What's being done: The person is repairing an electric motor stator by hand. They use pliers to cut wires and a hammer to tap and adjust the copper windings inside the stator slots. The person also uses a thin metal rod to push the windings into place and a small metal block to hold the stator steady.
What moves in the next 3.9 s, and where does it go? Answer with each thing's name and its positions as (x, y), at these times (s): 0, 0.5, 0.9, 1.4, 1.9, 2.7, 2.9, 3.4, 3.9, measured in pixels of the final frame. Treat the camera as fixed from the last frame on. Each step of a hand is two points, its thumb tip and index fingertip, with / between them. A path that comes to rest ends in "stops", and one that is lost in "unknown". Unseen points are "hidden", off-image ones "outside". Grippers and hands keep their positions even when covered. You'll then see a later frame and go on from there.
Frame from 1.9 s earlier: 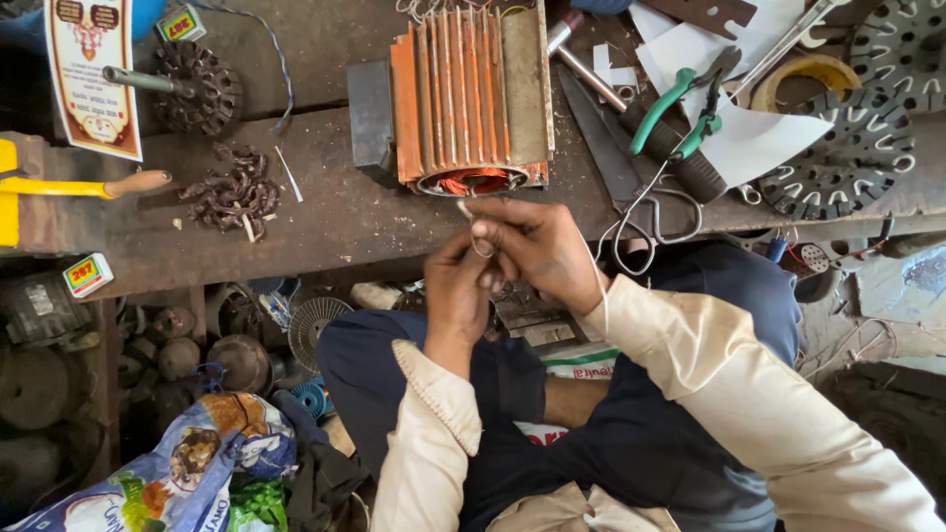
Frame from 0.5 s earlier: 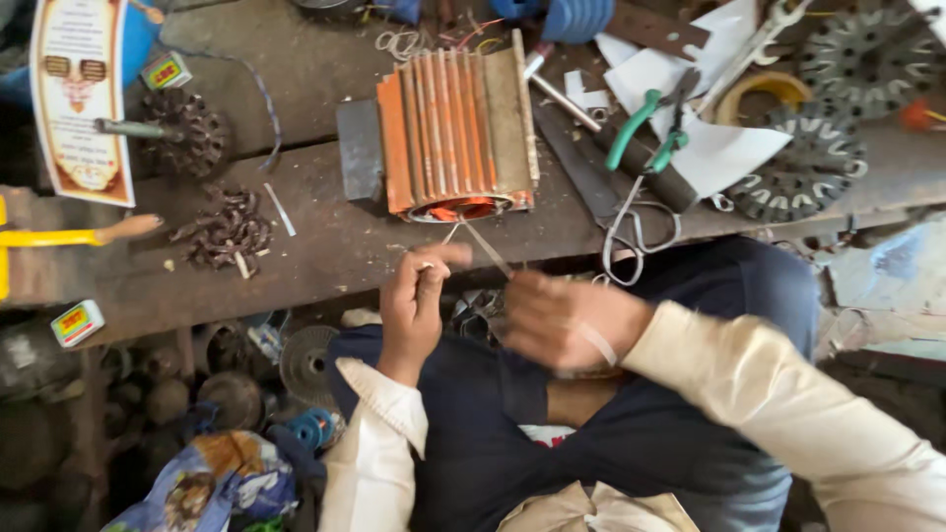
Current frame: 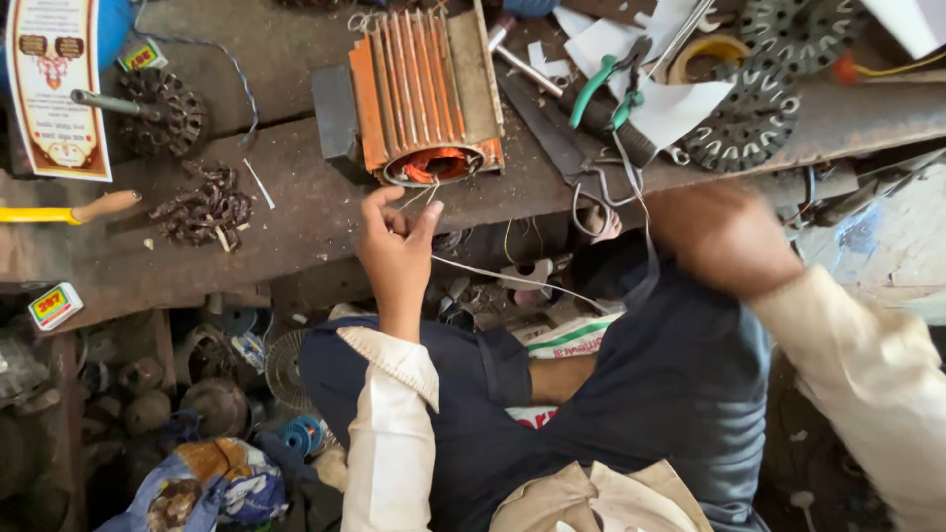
green-handled pliers: (615, 84) (610, 63) (526, 231) (461, 258) (465, 255) (457, 250) (461, 263) (574, 306) (726, 16)
white binding string: (569, 293) (569, 251) (629, 167) stops
left hand: (433, 209)/(401, 200) (425, 217)/(413, 212) (412, 211)/(401, 207) (417, 219)/(415, 221) (422, 224)/(418, 223) (413, 227)/(413, 225) (415, 233)/(415, 229) (555, 326)/(545, 296) (421, 168)/(438, 67)
right hand: (663, 224)/(640, 198) (601, 76)/(622, 86) (536, 278)/(512, 241) (471, 277)/(458, 256) (469, 256)/(461, 251) (439, 274)/(457, 289) (452, 295)/(441, 280) (552, 328)/(528, 303) (681, 61)/(720, 1)

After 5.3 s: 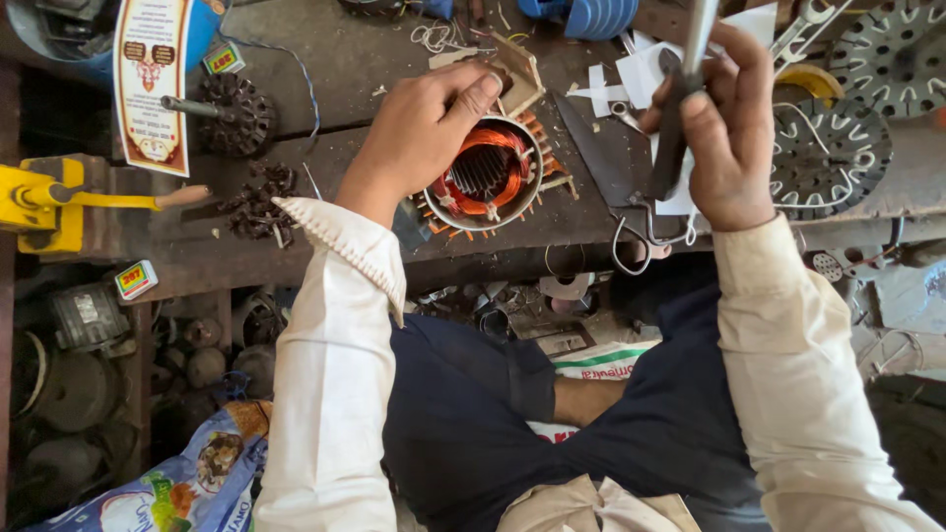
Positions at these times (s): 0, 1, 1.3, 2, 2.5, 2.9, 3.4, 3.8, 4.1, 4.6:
red-tipped hammer with black grip: (686, 81) (555, 287) (552, 279) (535, 272) (577, 270) (544, 280) (530, 275) (534, 276) (595, 218) (584, 192)
left hand: (498, 82)/(496, 79) (498, 79)/(494, 90) (495, 81)/(491, 82) (499, 81)/(493, 84) (492, 77)/(489, 91) (488, 75)/(482, 95) (488, 75)/(488, 87) (490, 85)/(486, 96) (473, 42)/(497, 78) (475, 39)/(478, 90)
right hand: (675, 108)/(688, 56) (551, 315)/(565, 249) (532, 304)/(552, 240) (508, 299)/(532, 235) (541, 309)/(546, 235) (541, 298)/(533, 229) (526, 300)/(528, 228) (524, 307)/(514, 230) (582, 265)/(544, 182) (602, 270)/(539, 183)

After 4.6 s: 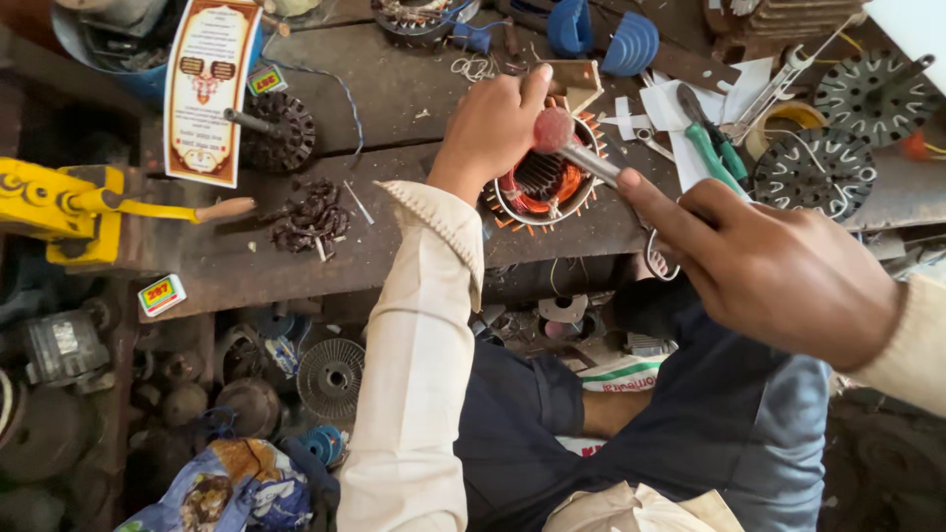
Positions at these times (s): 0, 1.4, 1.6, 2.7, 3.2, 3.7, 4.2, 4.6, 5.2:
orange finned motor stator with copper windings: (538, 163) (535, 159) (536, 158) (532, 163) (544, 172) (552, 180) (551, 179) (552, 178) (545, 182)
red-tipped hammer with black grip: (650, 199) (643, 215) (671, 225) (645, 220) (597, 280) (573, 282) (600, 295) (604, 293) (623, 284)
left hand: (546, 70)/(533, 115) (534, 69)/(519, 113) (531, 67)/(511, 117) (534, 72)/(526, 112) (540, 88)/(546, 104) (545, 96)/(553, 111) (544, 89)/(550, 104) (545, 96)/(551, 109) (542, 99)/(548, 112)
right hand: (678, 265)/(628, 187) (663, 266)/(618, 191) (671, 268)/(644, 199) (647, 262)/(629, 188) (564, 307)/(576, 248) (554, 297)/(574, 240) (580, 307)/(594, 245) (597, 320)/(587, 262) (623, 328)/(609, 263)

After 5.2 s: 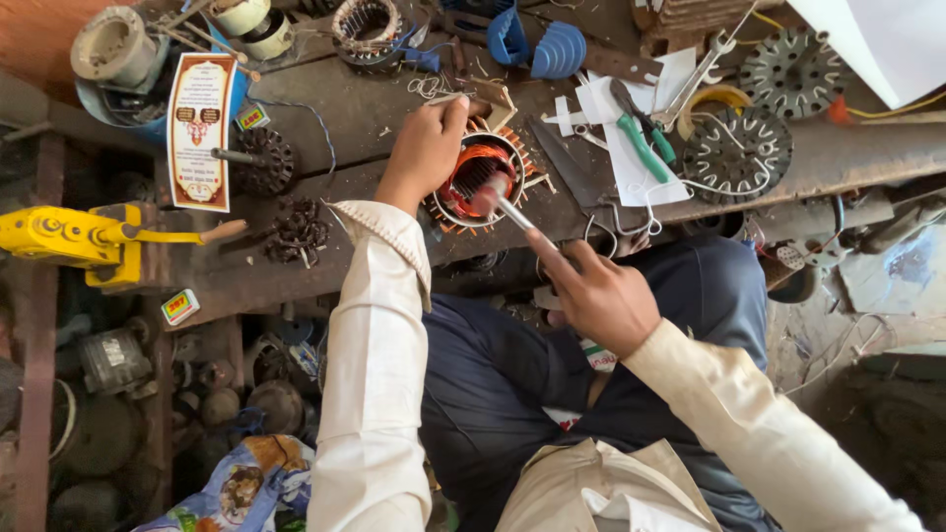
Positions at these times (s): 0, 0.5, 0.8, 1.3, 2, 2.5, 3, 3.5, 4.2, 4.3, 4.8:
orange finned motor stator with copper windings: (479, 168) (474, 166) (474, 167) (471, 162) (471, 167) (469, 169) (468, 158) (475, 185) (464, 171) (452, 171) (443, 180)
red-tipped hammer with black grip: (547, 248) (544, 229) (541, 227) (542, 221) (582, 173) stops
left hand: (461, 96)/(475, 106) (458, 96)/(471, 106) (456, 95)/(470, 106) (454, 95)/(470, 108) (454, 95)/(470, 111) (452, 93)/(469, 107) (450, 79)/(458, 106) (464, 127)/(474, 113) (444, 173)/(439, 136) (379, 198)/(366, 173) (407, 185)/(425, 178)
right hand: (559, 290)/(531, 231) (553, 265)/(513, 210) (570, 244)/(512, 211) (569, 243)/(514, 204) (545, 203)/(524, 174) (499, 196)/(485, 194) (502, 176)/(480, 182) (531, 176)/(534, 128) (498, 245)/(505, 204) (529, 211)/(526, 185) (408, 114)/(449, 109)

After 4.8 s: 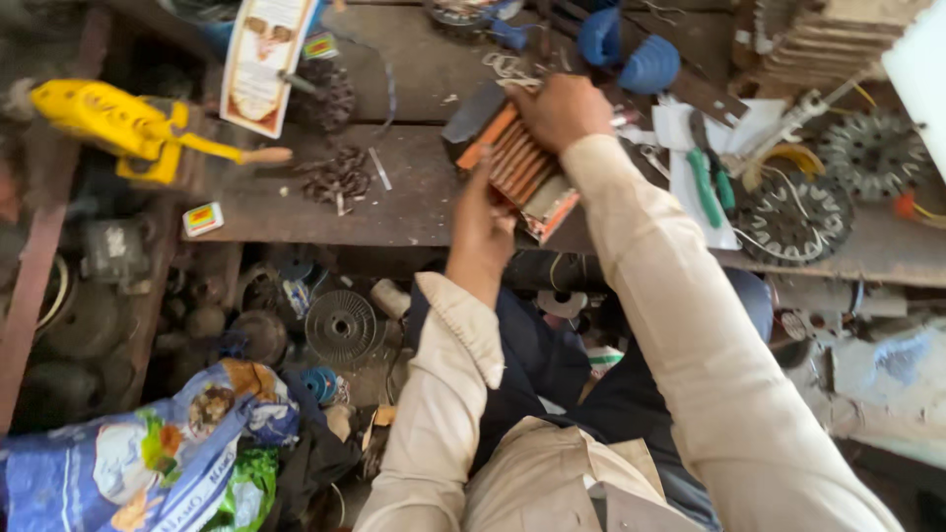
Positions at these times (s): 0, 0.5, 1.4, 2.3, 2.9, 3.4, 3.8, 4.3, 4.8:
orange finned motor stator with copper windings: (517, 163) (489, 161) (596, 194) (561, 153) (552, 163) stops
white binding string: (772, 251) (772, 251) (772, 251) (772, 251) (795, 270) (752, 320) (720, 390) (756, 415) (648, 349)
left hand: (483, 157)/(499, 155) (542, 203)/(491, 203) (597, 280)/(594, 264) (568, 236)/(564, 213) (561, 259)/(555, 227) (674, 402)/(683, 375) (609, 378)/(610, 364) (623, 379)/(642, 361) (592, 406)/(604, 391)
right hand: (507, 85)/(546, 93) (555, 122)/(536, 139) (680, 220)/(701, 184) (767, 306)/(765, 293) (765, 256)/(769, 231) (701, 383)/(706, 375) (798, 403)/(797, 394) (923, 491)/(905, 462) (661, 450)/(612, 432)

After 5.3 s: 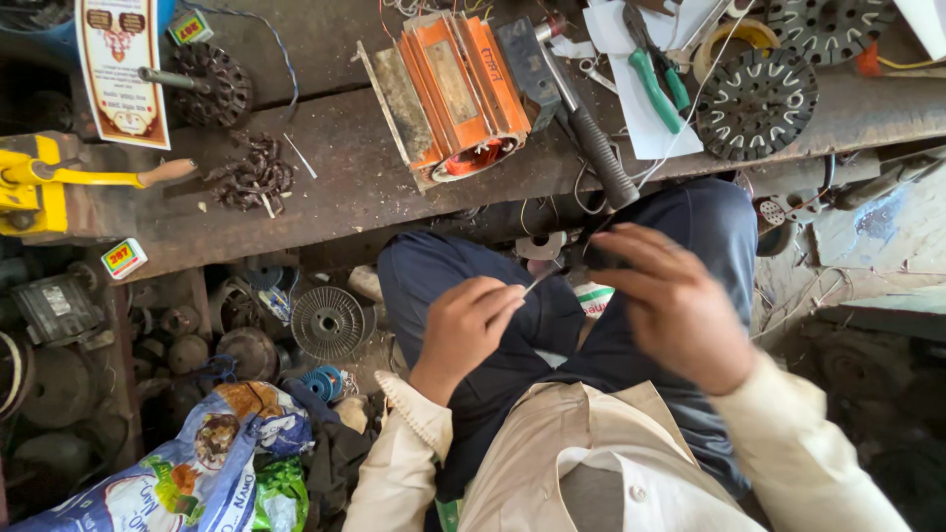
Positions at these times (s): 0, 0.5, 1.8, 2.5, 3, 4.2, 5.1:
white binding string: (591, 244) (590, 221) (648, 166) (650, 164) (643, 176) (568, 204) (566, 192)
left hand: (518, 302)/(518, 292) (505, 267)/(502, 260) (472, 196)/(455, 185) (474, 177)/(478, 171) (487, 213)/(487, 208) (459, 203)/(459, 194) (459, 189)/(460, 186)
right hand: (638, 294)/(599, 273) (524, 263)/(522, 258) (484, 181)/(480, 173) (480, 176)/(496, 188) (502, 240)/(495, 225) (494, 161)/(496, 157) (479, 174)/(481, 159)

